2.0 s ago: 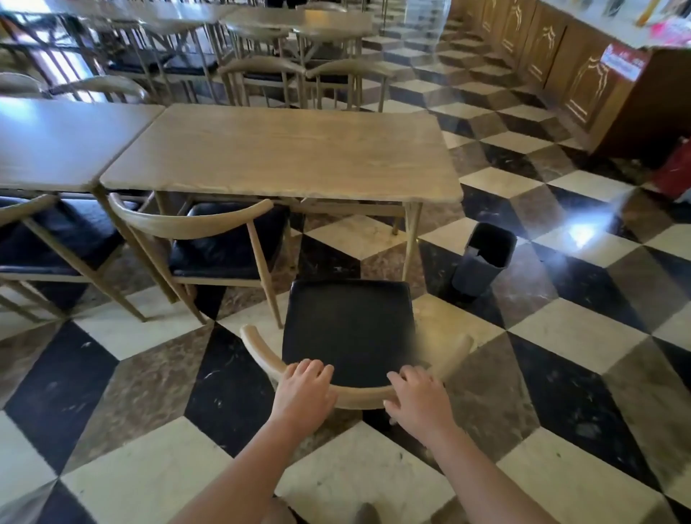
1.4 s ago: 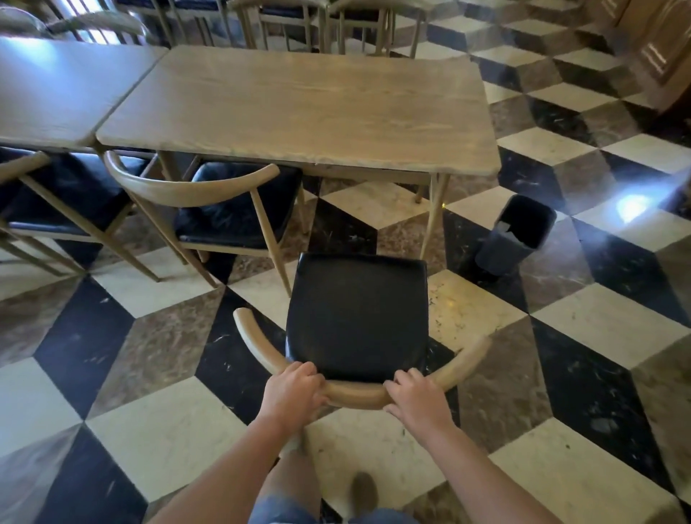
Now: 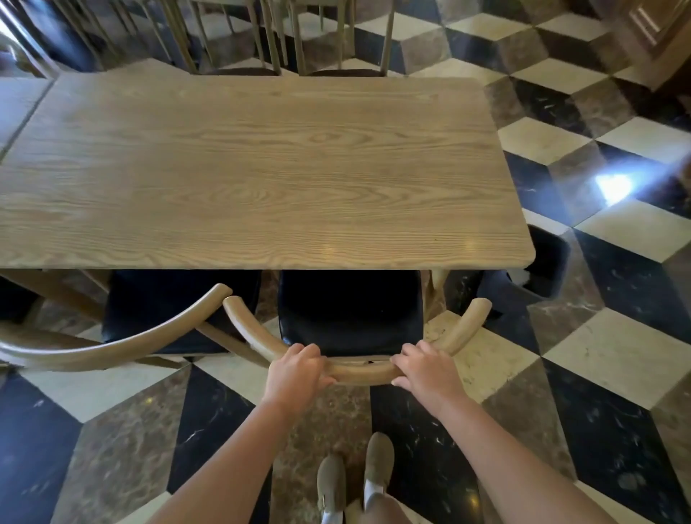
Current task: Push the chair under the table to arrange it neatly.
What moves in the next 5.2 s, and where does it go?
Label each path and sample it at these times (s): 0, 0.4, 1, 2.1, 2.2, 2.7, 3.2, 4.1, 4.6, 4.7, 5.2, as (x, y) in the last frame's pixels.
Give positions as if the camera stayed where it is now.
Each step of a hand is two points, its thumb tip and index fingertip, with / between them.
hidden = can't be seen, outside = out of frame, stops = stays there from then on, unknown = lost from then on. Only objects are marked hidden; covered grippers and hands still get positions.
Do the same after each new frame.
left hand: (336, 374)/(326, 358) (337, 377)/(328, 357) (469, 381)/(460, 360) outside outside outside outside outside outside outside outside
right hand: (388, 375)/(392, 355) (390, 376)/(389, 351) (520, 393)/(528, 376) outside outside outside outside outside outside outside outside

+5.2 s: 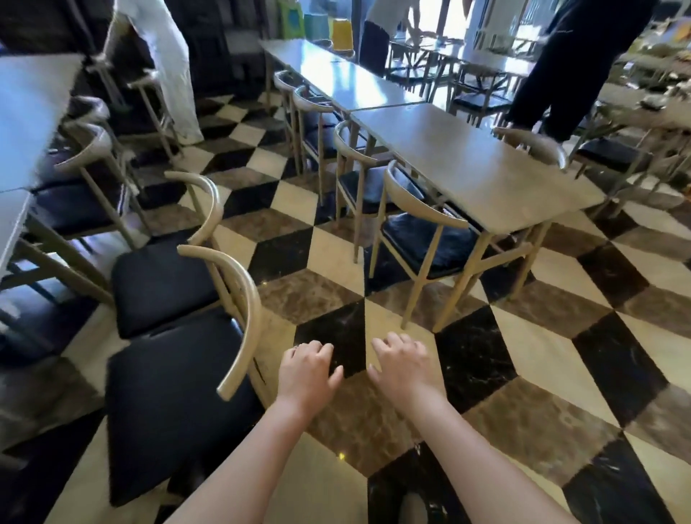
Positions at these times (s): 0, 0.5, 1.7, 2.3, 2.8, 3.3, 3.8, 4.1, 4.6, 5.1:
wooden chair with black seat: (181, 389) (181, 389) (198, 357) (176, 366) (107, 403) (48, 436) (43, 439) (25, 430) (45, 416) (45, 416)
left hand: (343, 362)/(333, 344) (319, 266)/(305, 263) (251, 282)/(243, 293) (230, 290)/(219, 304) (150, 326)/(132, 344) (58, 369)/(39, 388) (49, 374)/(23, 392) (63, 327)/(46, 343) (148, 219)/(136, 230) (211, 187)/(198, 194)
right hand: (365, 360)/(373, 344) (335, 266)/(334, 258) (247, 266)/(235, 273) (224, 272)/(213, 278) (150, 309)/(139, 313) (61, 343)/(50, 349) (48, 347)/(35, 354) (53, 309)/(38, 316) (139, 217)/(126, 222) (204, 188)/(195, 192)

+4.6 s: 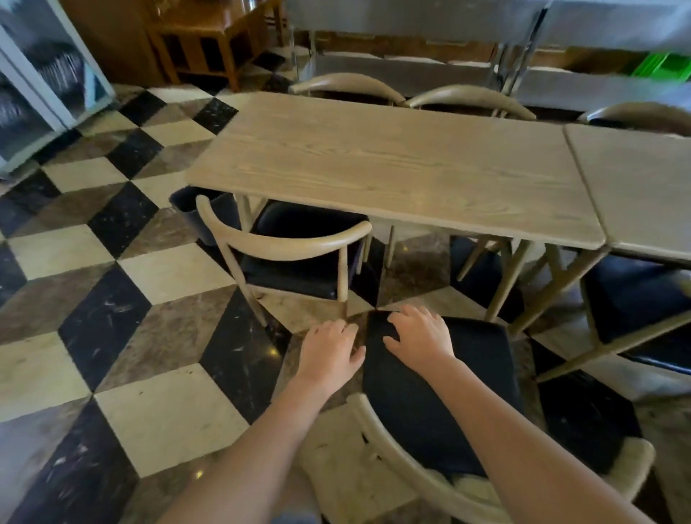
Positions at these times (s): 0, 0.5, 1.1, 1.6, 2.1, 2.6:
wooden chair with black seat: (448, 400) (448, 400) (443, 396) (439, 365) (437, 313) (438, 299)
left hand: (366, 341)/(357, 322) (492, 521)/(478, 475) (490, 521)/(477, 488) (474, 443)/(463, 419) (464, 332)/(457, 318) (461, 277)/(454, 268)
right hand: (383, 332)/(388, 317) (501, 504)/(503, 475) outside/(520, 515) (509, 453)/(507, 445) (492, 350)/(488, 336) (488, 290)/(488, 285)

